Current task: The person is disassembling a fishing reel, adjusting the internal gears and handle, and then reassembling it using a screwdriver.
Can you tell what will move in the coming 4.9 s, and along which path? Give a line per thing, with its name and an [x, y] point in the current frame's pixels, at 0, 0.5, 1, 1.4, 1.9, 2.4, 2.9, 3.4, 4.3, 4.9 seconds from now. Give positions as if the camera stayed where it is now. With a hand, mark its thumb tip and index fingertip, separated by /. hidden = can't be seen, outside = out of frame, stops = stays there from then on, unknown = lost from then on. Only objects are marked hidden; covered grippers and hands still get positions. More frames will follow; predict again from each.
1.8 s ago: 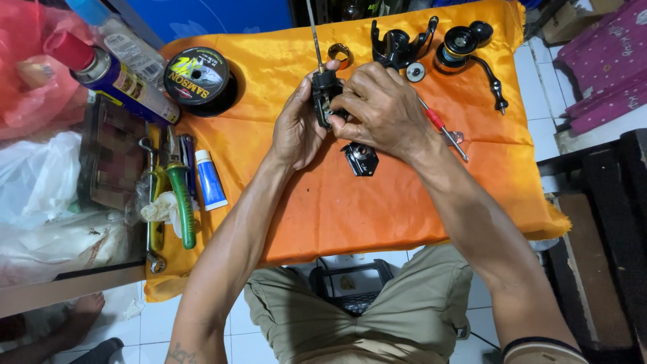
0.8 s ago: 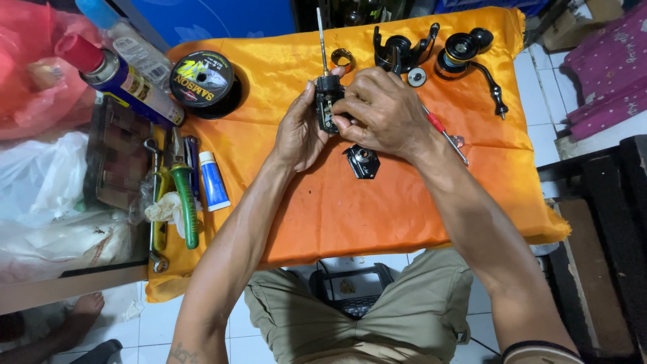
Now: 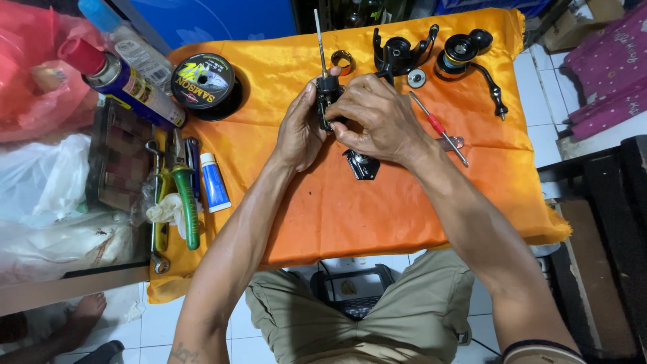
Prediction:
black fishing reel body with metal shaft: [328, 100] [329, 99] [328, 98] [327, 98] [329, 97] [328, 98] [328, 96] [323, 94] [323, 89] [324, 87]
small silver reel gear part: hidden hidden hidden hidden hidden [333, 116] [332, 117] [327, 116] [323, 109] [324, 105]
left hand: [315, 87]/[336, 74] [314, 88]/[334, 71] [311, 85]/[333, 66] [310, 83]/[331, 65] [313, 86]/[334, 69] [312, 84]/[330, 64] [312, 84]/[327, 65] [309, 83]/[327, 65] [320, 112]/[318, 60] [327, 110]/[317, 54]
right hand: [334, 121]/[327, 115] [330, 118]/[327, 111] [331, 118]/[330, 115] [330, 117]/[324, 115] [336, 118]/[331, 111] [335, 117]/[327, 81] [332, 117]/[328, 71] [331, 116]/[339, 69] [333, 110]/[345, 66] [337, 111]/[360, 57]

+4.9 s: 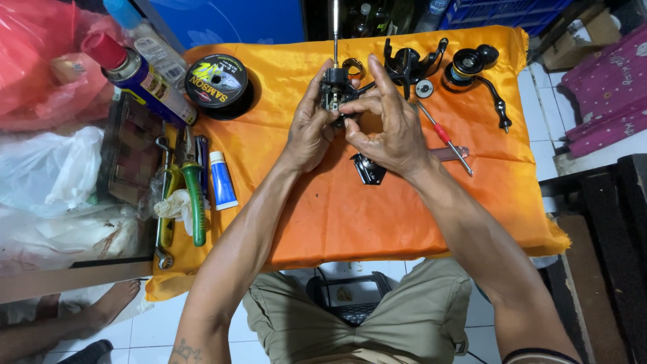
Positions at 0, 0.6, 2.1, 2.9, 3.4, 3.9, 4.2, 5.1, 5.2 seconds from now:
left hand: [338, 115]/[331, 61] [331, 109]/[325, 58] [325, 103]/[328, 66] [334, 120]/[334, 61] [333, 119]/[330, 63] [329, 118]/[323, 66] [325, 110]/[318, 56] [322, 105]/[314, 54] [325, 105]/[316, 54]
right hand: [349, 116]/[376, 64] [356, 113]/[365, 75] [354, 113]/[353, 92] [348, 113]/[350, 105] [349, 107]/[348, 103] stops

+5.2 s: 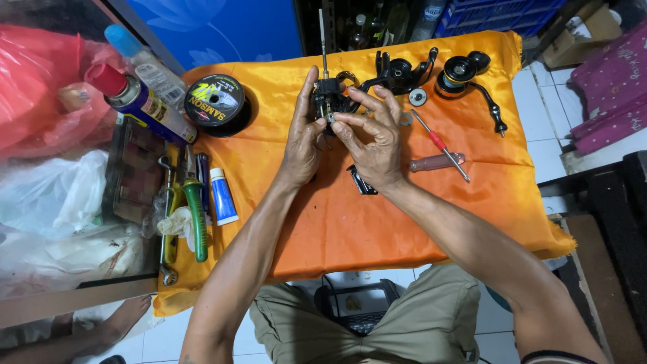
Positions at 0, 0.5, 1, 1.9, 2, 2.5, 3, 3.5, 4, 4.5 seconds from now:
black fishing reel body with metal shaft: [328, 100] [322, 102] [336, 120] [347, 144] [348, 145] [349, 146] [346, 146] [345, 146] [336, 127] [336, 122]
small silver reel gear part: [331, 117] [325, 117] [332, 134] [339, 155] [340, 155] [341, 158] [339, 157] [339, 157] [336, 141] [338, 142]
left hand: [317, 117]/[307, 69] [313, 114]/[313, 71] [324, 124]/[339, 81] [338, 119]/[361, 115] [340, 121]/[361, 116] [342, 121]/[362, 113] [340, 122]/[359, 117] [341, 123]/[358, 117] [320, 110]/[334, 97] [317, 107]/[333, 89]
right hand: [336, 123]/[336, 112] [341, 125]/[334, 109] [409, 63]/[400, 57] [376, 100]/[375, 97] [372, 101]/[374, 102] [375, 93]/[382, 100] [375, 91]/[382, 95] [375, 89]/[381, 95] [355, 124]/[358, 113] [344, 146]/[342, 137]

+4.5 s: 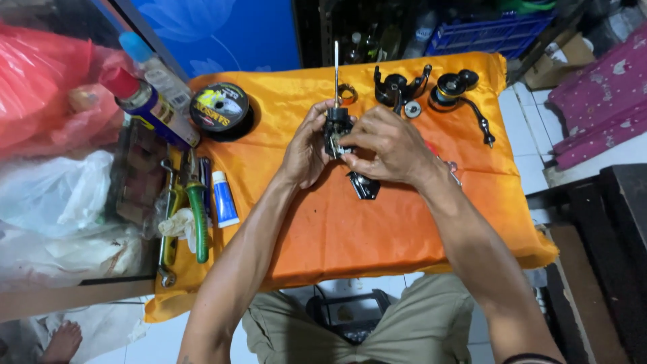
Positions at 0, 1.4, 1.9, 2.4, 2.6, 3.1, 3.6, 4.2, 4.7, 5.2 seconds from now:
black fishing reel body with metal shaft: [338, 131] [338, 119] [338, 117] [342, 124] [343, 126] [340, 130] [339, 131] [338, 129] [338, 129] [334, 125]
small silver reel gear part: [341, 150] [363, 120] [351, 127] [343, 137] [340, 140] [337, 142] [337, 142] hidden hidden [337, 136]
left hand: [320, 117]/[335, 100] [325, 111]/[328, 91] [328, 112]/[330, 90] [329, 116]/[337, 95] [329, 115]/[340, 94] [324, 116]/[340, 97] [329, 130]/[340, 99] [336, 137]/[338, 98] [335, 136]/[339, 92] [326, 132]/[329, 87]
right hand: [346, 154]/[344, 145] [358, 127]/[361, 114] [351, 135]/[351, 122] [346, 143]/[345, 135] [346, 143]/[342, 135] [341, 146]/[339, 138] [342, 145]/[338, 138] [342, 144]/[339, 137] [342, 142]/[338, 137] [350, 131]/[346, 112]

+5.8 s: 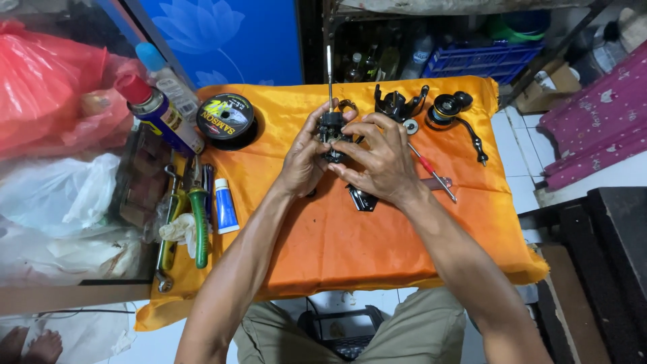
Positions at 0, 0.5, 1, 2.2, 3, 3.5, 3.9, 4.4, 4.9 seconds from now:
left hand: [325, 145]/[329, 101] [325, 142]/[326, 100] [321, 142]/[325, 101] [330, 151]/[339, 109] [320, 143]/[330, 103] [327, 147]/[336, 105] [323, 146]/[334, 104] [318, 128]/[334, 103] [319, 127]/[333, 102]

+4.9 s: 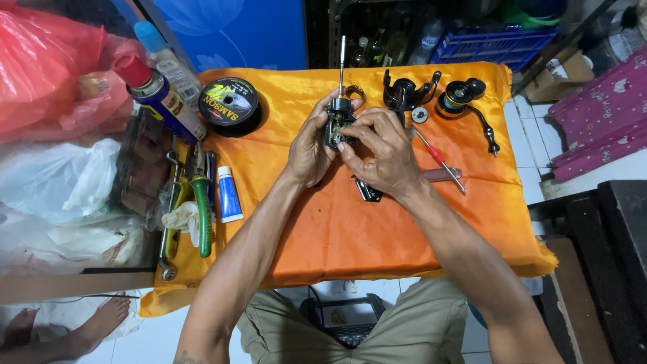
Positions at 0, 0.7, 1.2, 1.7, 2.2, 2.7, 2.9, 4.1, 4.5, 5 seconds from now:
black fishing reel body with metal shaft: [340, 123] [341, 124] [333, 125] [332, 130] [344, 109] [341, 111] [342, 111] [352, 117] stops
small silver reel gear part: [338, 134] [337, 135] [330, 132] [326, 136] [337, 114] [335, 115] [335, 115] [347, 127] [349, 127] hidden
left hand: [325, 114]/[340, 87] [328, 114]/[341, 90] [318, 110]/[332, 83] [321, 114]/[334, 85] [329, 122]/[337, 102] [328, 117]/[337, 104] [327, 115]/[337, 104] [334, 120]/[347, 109] stops
right hand: [342, 141]/[342, 130] [342, 138]/[339, 131] [342, 141]/[354, 108] [345, 151]/[350, 122] [351, 137]/[363, 111] [348, 140]/[359, 115] [349, 139]/[359, 115] [354, 133]/[357, 126] stops

